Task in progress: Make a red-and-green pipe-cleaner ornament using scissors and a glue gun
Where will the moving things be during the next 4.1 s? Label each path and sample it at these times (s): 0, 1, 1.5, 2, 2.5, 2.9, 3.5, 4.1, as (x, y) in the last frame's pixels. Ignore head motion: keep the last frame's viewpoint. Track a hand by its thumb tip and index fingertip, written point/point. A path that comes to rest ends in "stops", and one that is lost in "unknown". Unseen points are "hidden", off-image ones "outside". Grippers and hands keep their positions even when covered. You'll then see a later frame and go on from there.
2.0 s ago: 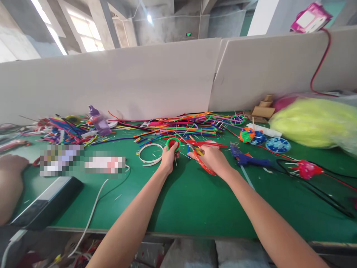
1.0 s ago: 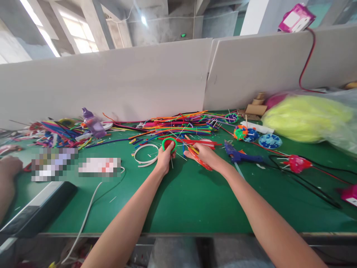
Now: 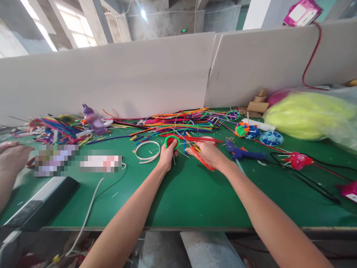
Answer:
scissors with orange and yellow handles: (197, 153) (205, 148) (207, 150) (207, 149) (208, 149) (208, 149) (206, 150) (202, 152)
right hand: (185, 150)/(197, 155) (195, 155)/(200, 147) (195, 154)/(201, 150) (197, 152)/(201, 148) (195, 151)/(203, 151) (196, 151)/(201, 152) (194, 150)/(202, 152) (196, 151)/(203, 155)

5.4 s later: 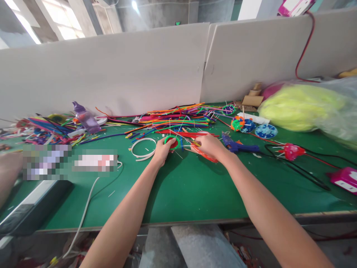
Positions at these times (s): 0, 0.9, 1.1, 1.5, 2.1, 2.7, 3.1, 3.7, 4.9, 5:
left hand: (177, 138)/(175, 142) (177, 138)/(175, 143) (176, 138)/(175, 142) (176, 136)/(175, 141) (175, 135)/(174, 139) (176, 136)/(175, 140) (175, 135)/(175, 138) (176, 136)/(175, 140) (171, 135)/(169, 134) (171, 135)/(168, 134)
right hand: (191, 146)/(200, 150) (191, 146)/(199, 149) (191, 147)/(199, 149) (191, 146)/(199, 149) (189, 145)/(196, 146) (189, 147)/(197, 148) (187, 147)/(193, 149) (186, 146)/(198, 150) (186, 148)/(197, 146) (187, 148)/(198, 144)

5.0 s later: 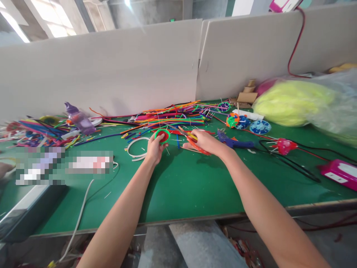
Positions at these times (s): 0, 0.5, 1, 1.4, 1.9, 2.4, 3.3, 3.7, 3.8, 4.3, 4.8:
red-and-green pipe-cleaner ornament: (162, 136) (174, 141) (174, 143) (178, 137) (179, 134) (179, 133) (175, 138) (162, 136) (163, 135) (161, 142) (155, 145)
scissors with orange and yellow handles: (192, 141) (196, 126) (190, 130) (192, 127) (195, 126) (192, 128) (185, 133) (191, 128) (193, 123) (193, 144) (190, 135)
left hand: (166, 134)/(164, 133) (178, 139)/(177, 140) (179, 139)/(180, 141) (174, 134)/(178, 134) (177, 145)/(181, 136) (176, 137)/(180, 138) (179, 139)/(178, 139) (168, 134)/(166, 136) (168, 134)/(166, 136) (165, 138)/(165, 143) (157, 140)/(158, 146)
right hand: (182, 146)/(193, 142) (183, 132)/(191, 131) (180, 138)/(187, 133) (185, 134)/(190, 130) (188, 132)/(192, 129) (188, 133)/(190, 131) (177, 136)/(186, 135) (179, 127)/(187, 128) (180, 123)/(189, 125) (186, 146)/(193, 146) (182, 138)/(188, 138)

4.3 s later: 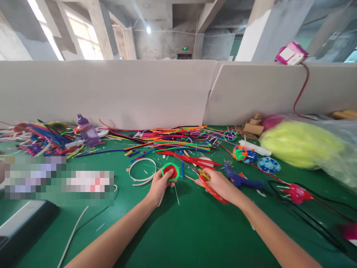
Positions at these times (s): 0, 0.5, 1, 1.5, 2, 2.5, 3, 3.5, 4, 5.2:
red-and-green pipe-cleaner ornament: (170, 172) (162, 174) (163, 177) (168, 182) (168, 181) (169, 183) stops
scissors with orange and yellow handles: (203, 179) (200, 167) (195, 178) (194, 180) (194, 181) (194, 183) (195, 186) (192, 182) stops
left hand: (175, 168)/(173, 173) (166, 169)/(166, 175) (167, 172)/(167, 179) (171, 178)/(171, 183) (173, 177)/(170, 185) (173, 178)/(170, 185) (175, 180)/(171, 190) stops
right hand: (196, 180)/(202, 180) (191, 169)/(197, 169) (187, 186)/(193, 178) (186, 186)/(201, 185) (186, 188)/(195, 183) (186, 188)/(195, 185) (186, 190)/(200, 191) (184, 196)/(196, 186) stops

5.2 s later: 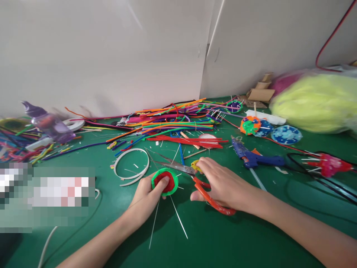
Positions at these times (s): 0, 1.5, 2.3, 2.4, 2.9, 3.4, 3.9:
red-and-green pipe-cleaner ornament: (165, 182) (164, 182) (177, 180) (177, 177) (168, 171) (159, 164) (169, 173)
scissors with orange and yellow handles: (195, 174) (212, 155) (207, 154) (210, 154) (204, 158) (209, 161) (207, 167)
left hand: (170, 174)/(166, 188) (171, 177)/(171, 185) (168, 178)/(180, 176) (168, 182)/(181, 173) (166, 172)/(170, 172) (158, 168)/(162, 163) (167, 179)/(171, 175)
right hand: (187, 196)/(198, 178) (196, 167)/(208, 165) (188, 172)/(196, 170) (190, 170)/(196, 169) (191, 170)/(199, 165) (196, 172)/(208, 169) (195, 181)/(209, 175)

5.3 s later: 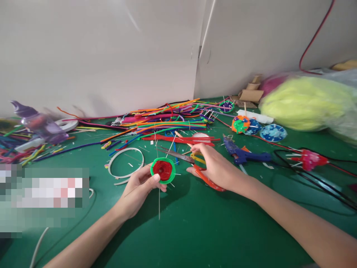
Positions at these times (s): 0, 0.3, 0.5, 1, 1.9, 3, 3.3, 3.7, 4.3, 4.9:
red-and-green pipe-cleaner ornament: (163, 170) (164, 172) (165, 173) (166, 174) (164, 173) (163, 179) (167, 184) (169, 185) (172, 187) (166, 176)
scissors with orange and yellow handles: (195, 162) (196, 165) (197, 167) (199, 168) (200, 157) (206, 165) (205, 171) (203, 171) (202, 174) (201, 167)
left hand: (161, 175)/(166, 174) (163, 177)/(166, 176) (163, 178)/(167, 178) (164, 179)/(168, 178) (161, 176)/(167, 172) (156, 175)/(164, 189) (159, 180)/(168, 194) (162, 181)/(170, 196) (165, 184)/(172, 200) (155, 172)/(169, 179)
right hand: (189, 169)/(191, 155) (197, 165)/(190, 162) (197, 167)/(194, 165) (200, 168)/(197, 167) (194, 157)/(196, 157) (192, 175)/(189, 167) (191, 183)/(186, 170) (189, 183)/(185, 171) (197, 175)/(196, 177) (192, 170)/(200, 172)

